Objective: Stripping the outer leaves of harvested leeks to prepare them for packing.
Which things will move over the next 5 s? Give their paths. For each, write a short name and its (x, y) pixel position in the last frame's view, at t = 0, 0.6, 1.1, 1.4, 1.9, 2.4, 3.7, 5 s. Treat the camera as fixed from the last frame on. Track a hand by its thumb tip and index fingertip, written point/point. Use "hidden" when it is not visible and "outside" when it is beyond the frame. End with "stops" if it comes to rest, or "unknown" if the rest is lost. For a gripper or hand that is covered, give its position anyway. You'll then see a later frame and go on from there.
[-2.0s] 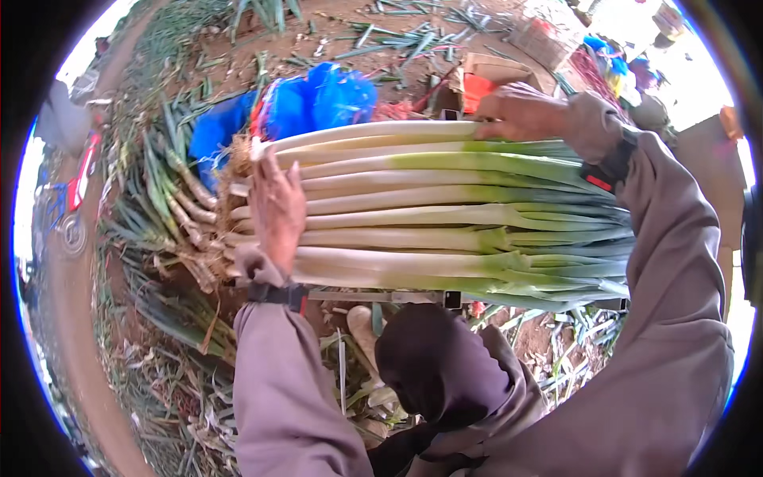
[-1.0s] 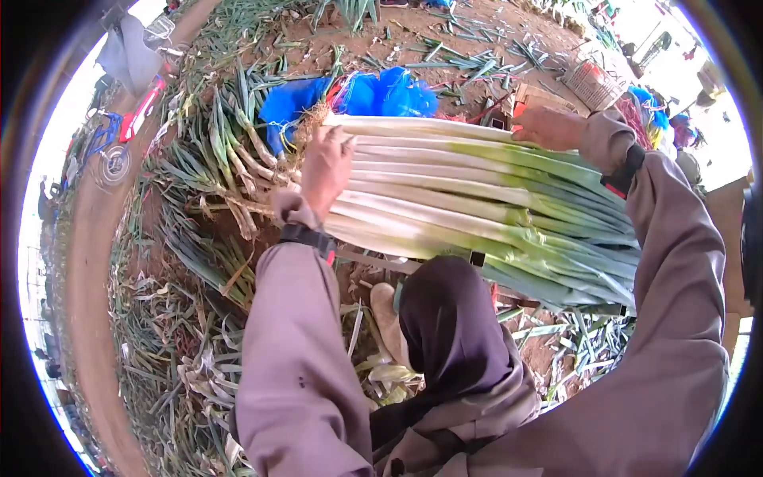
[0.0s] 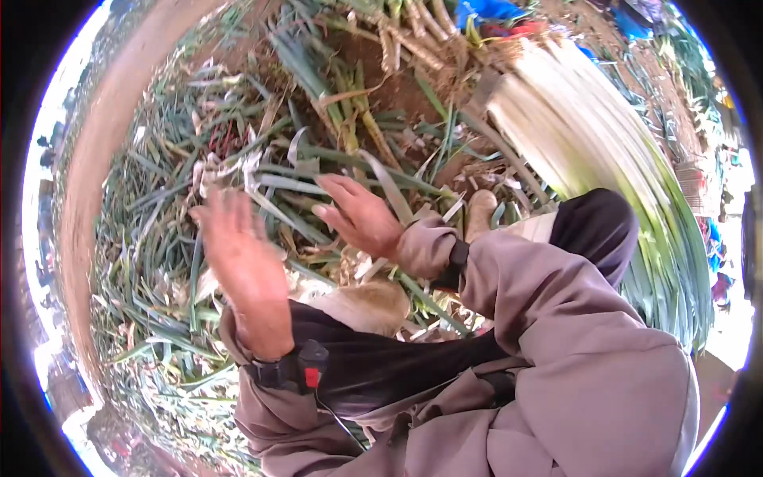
thick leek with straight blue-green leaves: (335, 113) (333, 125) (288, 118) (228, 166) (232, 227) (247, 177) (233, 196) (182, 223)
left hand: (192, 215)/(224, 190) (194, 194)/(227, 175) (171, 187)/(189, 169) (157, 153)/(167, 153) (146, 187)/(152, 173) (151, 166)/(173, 135) (187, 190)/(169, 154) (137, 230)/(123, 204)
right hand: (321, 212)/(321, 183) (349, 204)/(365, 192) (306, 166)/(313, 187) (286, 248)/(305, 258) (382, 315)/(379, 281) (212, 193)/(232, 146) (373, 197)/(377, 187) (342, 227)/(336, 199)

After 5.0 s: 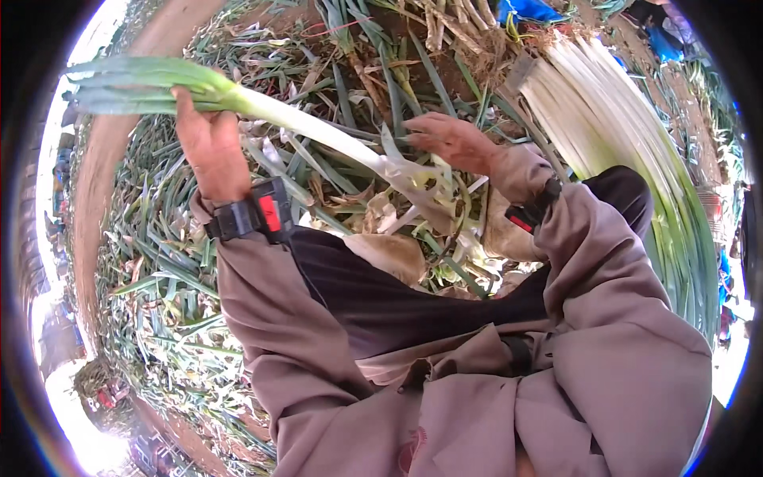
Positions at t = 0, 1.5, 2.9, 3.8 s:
thick leek with straight blue-green leaves: (262, 107) (241, 176) (214, 135) (265, 105)
left hand: (222, 95)/(213, 71) (186, 157)/(191, 161) (153, 140)/(152, 135) (220, 75)/(217, 73)
right hand: (412, 146)/(406, 126) (359, 231)/(371, 225) (372, 174)/(379, 159) (331, 162)/(343, 154)

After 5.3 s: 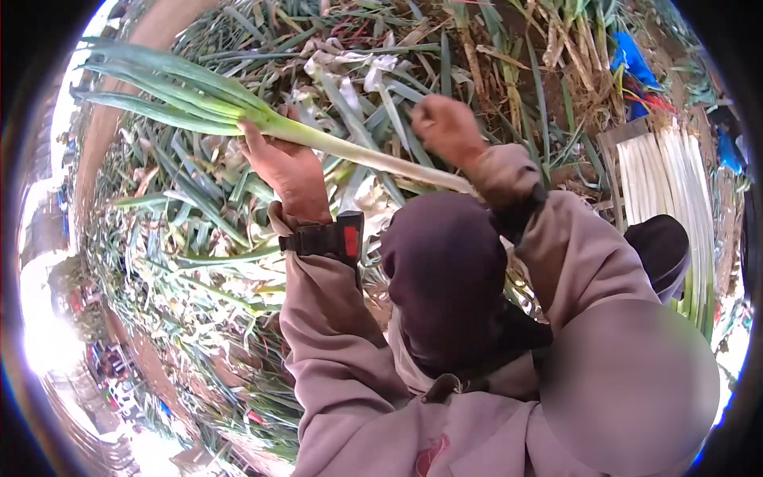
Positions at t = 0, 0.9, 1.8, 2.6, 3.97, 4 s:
slender leek with drooping leaves: hidden hidden hidden (525, 59) (486, 87) (494, 84)
left hand: (243, 125)/(247, 114) (240, 427)/(241, 424) (326, 169)/(333, 169) (371, 190)/(376, 193) (442, 10)/(444, 2) (450, 12)/(451, 5)
right hand: (417, 118)/(419, 120) (460, 156)/(467, 165) (539, 94)/(542, 91) (527, 91)/(528, 98) (565, 173)/(566, 158) (561, 132)/(559, 116)

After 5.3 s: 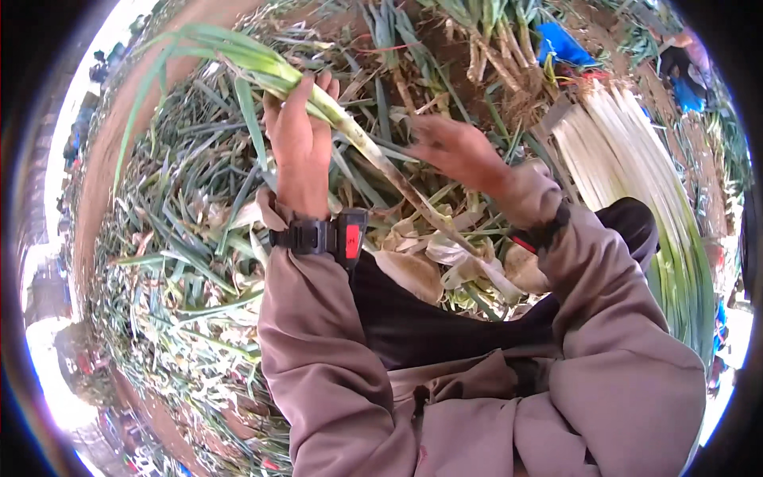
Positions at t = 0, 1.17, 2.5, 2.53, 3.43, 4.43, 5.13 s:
slender leek with drooping leaves: (352, 131) (391, 115) (312, 161) (307, 161) (358, 162) (285, 138) (376, 66)
left hand: (309, 81)/(285, 67) (338, 58)/(358, 50) (224, 122)/(232, 118) (217, 126)/(225, 121) (270, 129)/(270, 127) (236, 113)/(237, 112) (362, 47)/(374, 31)
right hand: (415, 157)/(413, 133) (380, 98)/(376, 88) (474, 226)/(469, 224) (465, 217)/(459, 210) (497, 225)/(498, 237) (421, 173)/(421, 170) outside

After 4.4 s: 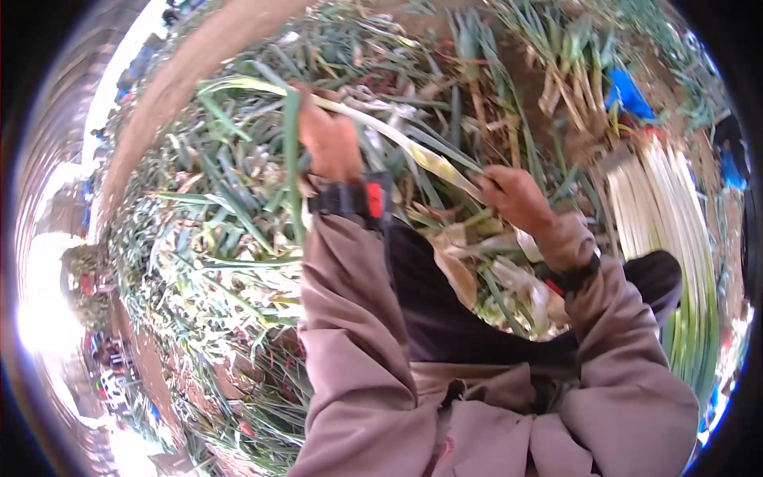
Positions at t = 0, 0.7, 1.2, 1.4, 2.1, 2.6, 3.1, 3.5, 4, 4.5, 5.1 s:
slender leek with drooping leaves: (370, 122) (473, 78) (455, 91) (423, 118) (461, 110) (466, 128) (424, 131) (409, 124) (422, 102) (375, 123) (217, 337)
left hand: (327, 87)/(328, 86) (464, 59)/(472, 48) (426, 48)/(444, 45) (399, 57)/(422, 54) (407, 56)/(420, 52) (399, 59)/(426, 56) (320, 88)/(334, 88) (356, 97)/(355, 95) (329, 91)/(339, 92) (287, 105)/(293, 101) (260, 264)/(268, 260)
right hand: (483, 182)/(483, 179) outside (461, 34)/(450, 38) (442, 68)/(437, 72) (449, 83)/(455, 85) (424, 67)/(428, 78) (574, 131)/(574, 122) (500, 172)/(500, 156) (531, 126)/(520, 130) (572, 168)/(546, 149) (384, 60)/(389, 58)

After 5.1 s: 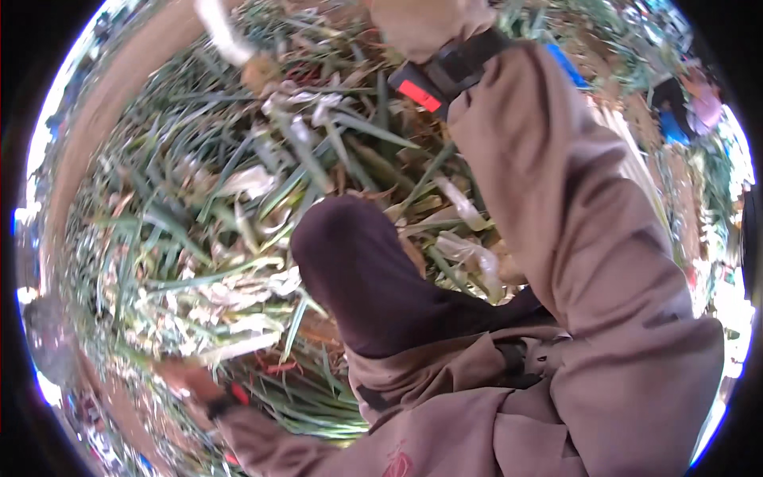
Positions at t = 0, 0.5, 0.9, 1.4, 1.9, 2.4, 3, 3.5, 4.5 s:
stout leek with bent yellow-green leaves: (438, 99) (438, 99) (444, 96) (426, 91) (368, 64) (374, 92) (343, 106) (353, 97) (366, 89)
left hand: (193, 278)/(200, 272) (296, 289)/(303, 290) (301, 279)/(306, 284) (256, 206)/(258, 207) (291, 56)/(296, 63) (323, 42)/(333, 34) (276, 47)/(299, 39) (307, 40)/(329, 35) (330, 43)/(335, 45)
right hand: (328, 29)/(331, 29) (444, 116)/(449, 119) (442, 132)/(453, 129) (422, 127)/(420, 130) (404, 125)/(409, 102) (368, 62)/(375, 51) (373, 101)/(369, 96) (341, 69)/(349, 59) (367, 100)/(366, 58)

